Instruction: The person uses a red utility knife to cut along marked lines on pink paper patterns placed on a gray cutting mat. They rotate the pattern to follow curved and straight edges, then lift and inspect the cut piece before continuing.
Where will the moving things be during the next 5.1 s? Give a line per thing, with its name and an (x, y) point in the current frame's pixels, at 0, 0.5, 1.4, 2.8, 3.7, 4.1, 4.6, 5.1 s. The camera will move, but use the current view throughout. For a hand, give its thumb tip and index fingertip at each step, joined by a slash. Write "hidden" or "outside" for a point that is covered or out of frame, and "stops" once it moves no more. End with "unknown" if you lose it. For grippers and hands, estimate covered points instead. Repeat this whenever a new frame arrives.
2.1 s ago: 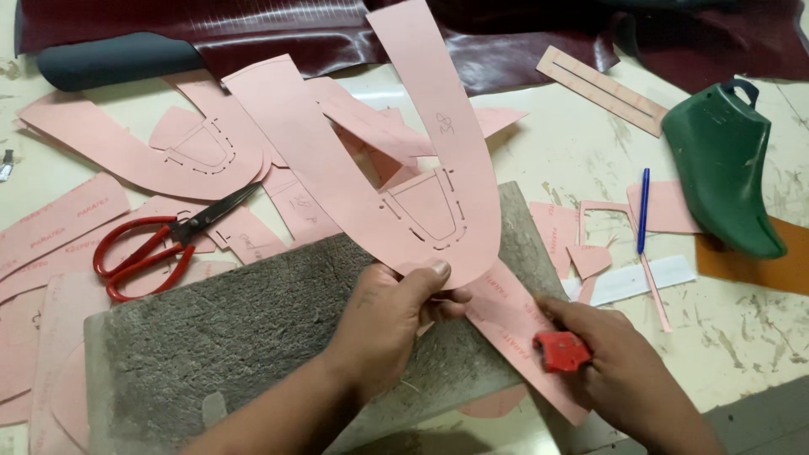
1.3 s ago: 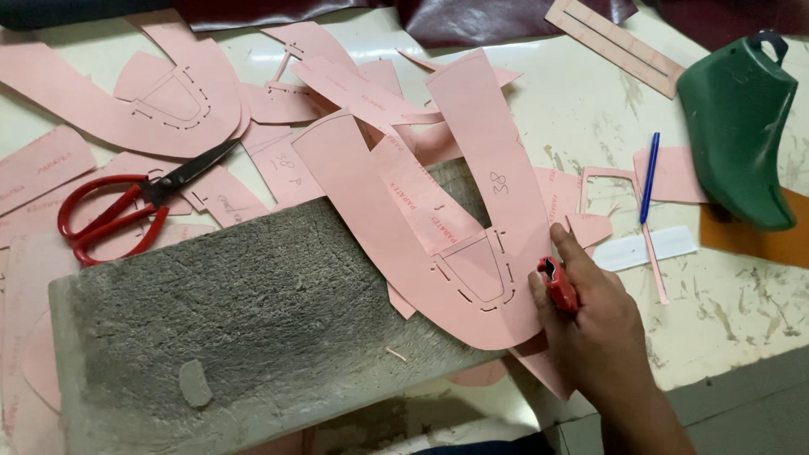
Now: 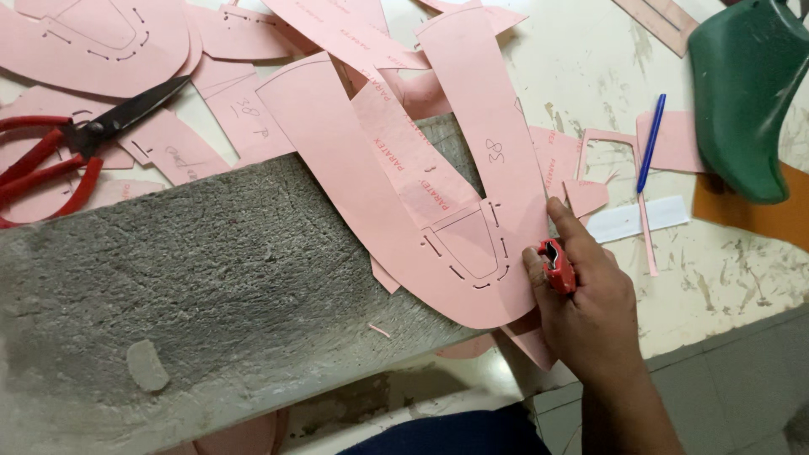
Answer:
pink U-shaped paper shoe pattern marked 38: (466, 241) (460, 247) (438, 244) (423, 241) (424, 235) (415, 238) (389, 247) (375, 203)
red utility knife: (556, 268) (546, 281) (559, 355) (578, 355) (590, 331) (586, 336) (576, 338) (558, 331)
long pink Paratex paper offcut: (411, 171) (411, 171) (388, 169) (397, 114) stops
left hand: (354, 397)/(340, 357) (365, 376)/(346, 330) (445, 339)/(443, 262) (414, 270)/(407, 254) (380, 251)/(396, 240) (394, 243)/(390, 233) (401, 267)/(360, 184) (362, 224)/(340, 184)
right hand: (528, 256)/(558, 204) (522, 263)/(546, 212) (532, 340)/(539, 328) (605, 358)/(514, 291) (585, 310)/(516, 272) (571, 312)/(514, 272) (565, 328)/(517, 270) (554, 325)/(511, 267)

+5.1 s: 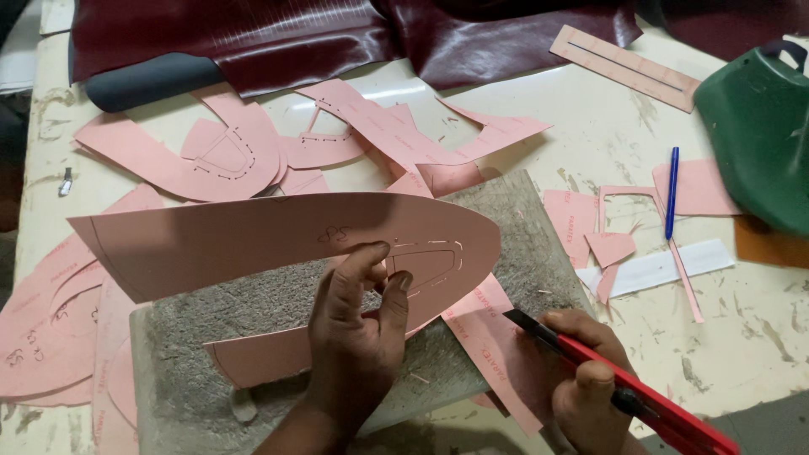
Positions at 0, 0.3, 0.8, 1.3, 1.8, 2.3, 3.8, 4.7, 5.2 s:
pink U-shaped paper shoe pattern marked 38: (417, 265) (417, 264) (420, 268) (427, 270) (458, 298) (464, 304) (417, 218) (453, 286) (464, 301)
red utility knife: (613, 385) (613, 386) (611, 387) (620, 380) (644, 368) (646, 360) (607, 376) (623, 367) (606, 312)
long pink Paratex paper offcut: (423, 202) (423, 202) (423, 202) (423, 202) (423, 202) (423, 202) (423, 202) (399, 212) (387, 201)
left hand: (405, 283)/(385, 252) (400, 278)/(376, 245) (403, 279)/(377, 247) (410, 279)/(381, 253) (432, 302)/(424, 271) (461, 407)/(434, 387) (388, 222)/(353, 159) (427, 270)/(423, 227) (444, 285)/(439, 237)
right hand: (603, 377)/(558, 321) (592, 375)/(555, 322) (582, 366)/(552, 321) (594, 356)/(554, 317) (649, 350)/(572, 316) (608, 318)/(552, 307) (600, 349)/(534, 354) (542, 332)/(531, 305) (527, 280)/(519, 258)

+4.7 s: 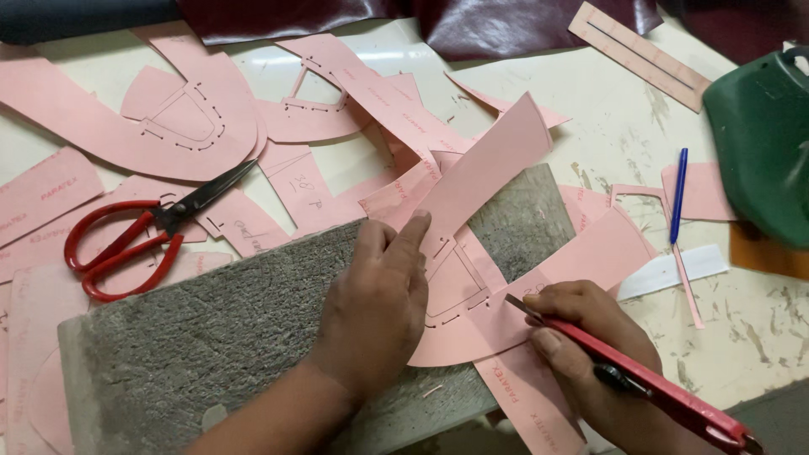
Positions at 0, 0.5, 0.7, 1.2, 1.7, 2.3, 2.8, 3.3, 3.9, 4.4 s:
pink U-shaped paper shoe pattern marked 38: (447, 281) (459, 297) (462, 299) (463, 304) (464, 304) (460, 300) (455, 304) (458, 305) (463, 306) (466, 306)
red utility knife: (626, 372) (610, 315) (600, 323) (597, 328) (593, 333) (560, 343) (560, 345) (556, 344) (551, 346) (550, 350)
long pink Paratex paper offcut: (411, 205) (402, 191) stops
left hand: (425, 266)/(422, 217) (443, 282)/(438, 229) (437, 279)/(444, 237) (444, 284)/(445, 236) (446, 282)/(443, 239) (441, 260)/(430, 214) (472, 219)/(430, 219) (475, 217)/(436, 223) (482, 216)/(440, 223) (483, 220)/(443, 226)
right hand: (543, 333)/(530, 303) (528, 278)/(519, 253) (518, 287)/(510, 263) (515, 291)/(509, 268) (511, 290)/(505, 269) (488, 287)/(484, 262) (488, 291)/(487, 268) (497, 297)/(496, 276) (501, 303)/(503, 279) (501, 306)/(505, 282)

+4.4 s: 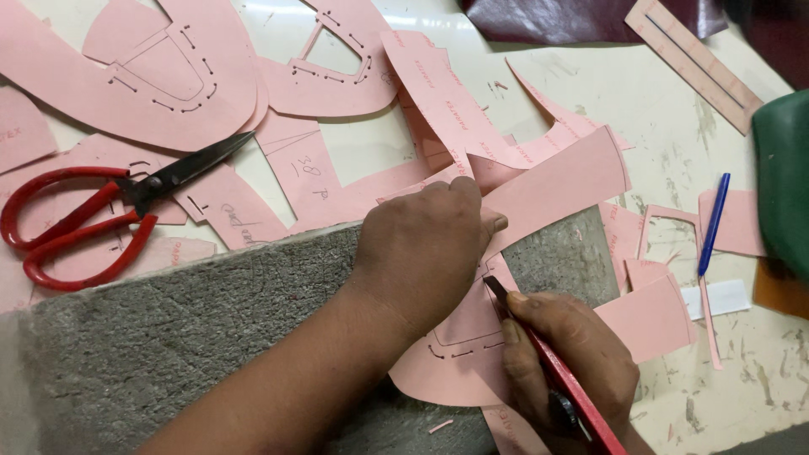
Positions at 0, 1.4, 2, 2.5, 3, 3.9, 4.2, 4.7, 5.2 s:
red utility knife: (562, 379) (568, 389) (569, 393) (569, 399) (571, 402) (572, 412) (573, 416) (576, 420) (582, 426)
right hand: (512, 324)/(520, 299) (520, 333)/(527, 314) (522, 339)/(529, 317) (524, 344)/(530, 324) (527, 355)/(533, 332) (527, 362)/(533, 346) (526, 366)/(537, 349) (533, 366)/(538, 349) (541, 377)/(538, 353)

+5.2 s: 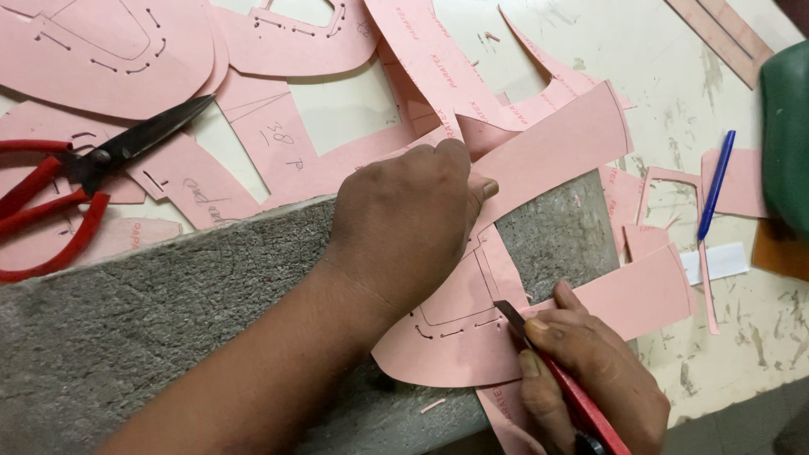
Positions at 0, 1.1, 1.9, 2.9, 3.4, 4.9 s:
red utility knife: (578, 397) (572, 392) (638, 399) (633, 340) (610, 327) (603, 344)
long pink Paratex paper offcut: (413, 145) (413, 145) (455, 210) (383, 215) stops
left hand: (489, 186)/(441, 187) (483, 254)/(483, 207) (412, 273)/(391, 227) (445, 395)/(439, 305) (449, 388)/(445, 303) (463, 394)/(442, 306)
right hand: (536, 349)/(533, 326) (519, 348)/(518, 326) (592, 370)/(586, 347) (540, 298)/(530, 263) (520, 281)/(512, 252) (512, 303)/(506, 270)

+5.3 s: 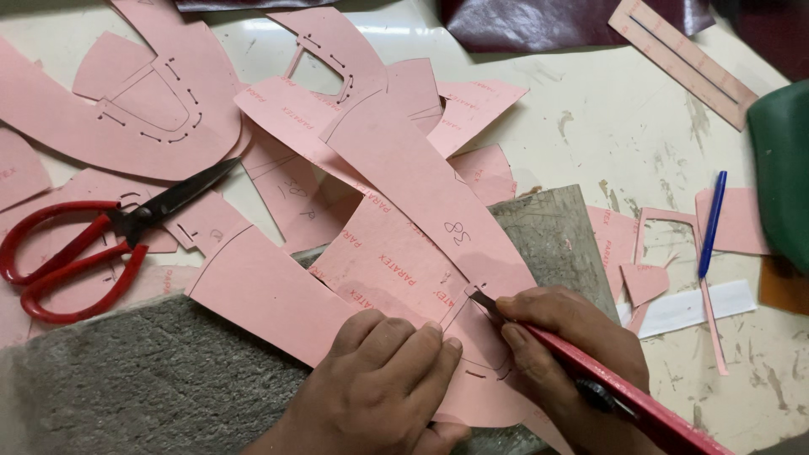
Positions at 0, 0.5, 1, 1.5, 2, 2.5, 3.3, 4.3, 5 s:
pink U-shaped paper shoe pattern marked 38: (473, 332) (474, 327) (473, 328) (472, 328) (472, 330) (473, 331) (472, 330) (457, 322) (468, 321)
red utility knife: (604, 384) (594, 387) (585, 392) (584, 392) (584, 398) (587, 404) (587, 408) (567, 400) (598, 391)
left hand: (468, 428)/(448, 342) (468, 429)/(453, 338) (466, 431)/(452, 341) (467, 428)/(452, 342) (467, 432)/(448, 342) (466, 432)/(448, 343) (460, 429)/(446, 343) (456, 411)/(429, 323) (458, 421)/(443, 326)
right hand: (511, 335)/(506, 305) (502, 331)/(502, 302) (499, 337)/(506, 309) (507, 341)/(512, 311) (507, 347)/(517, 316) (506, 348)/(518, 318) (513, 353)/(523, 325) (496, 348)/(504, 318) (513, 349)/(511, 315)

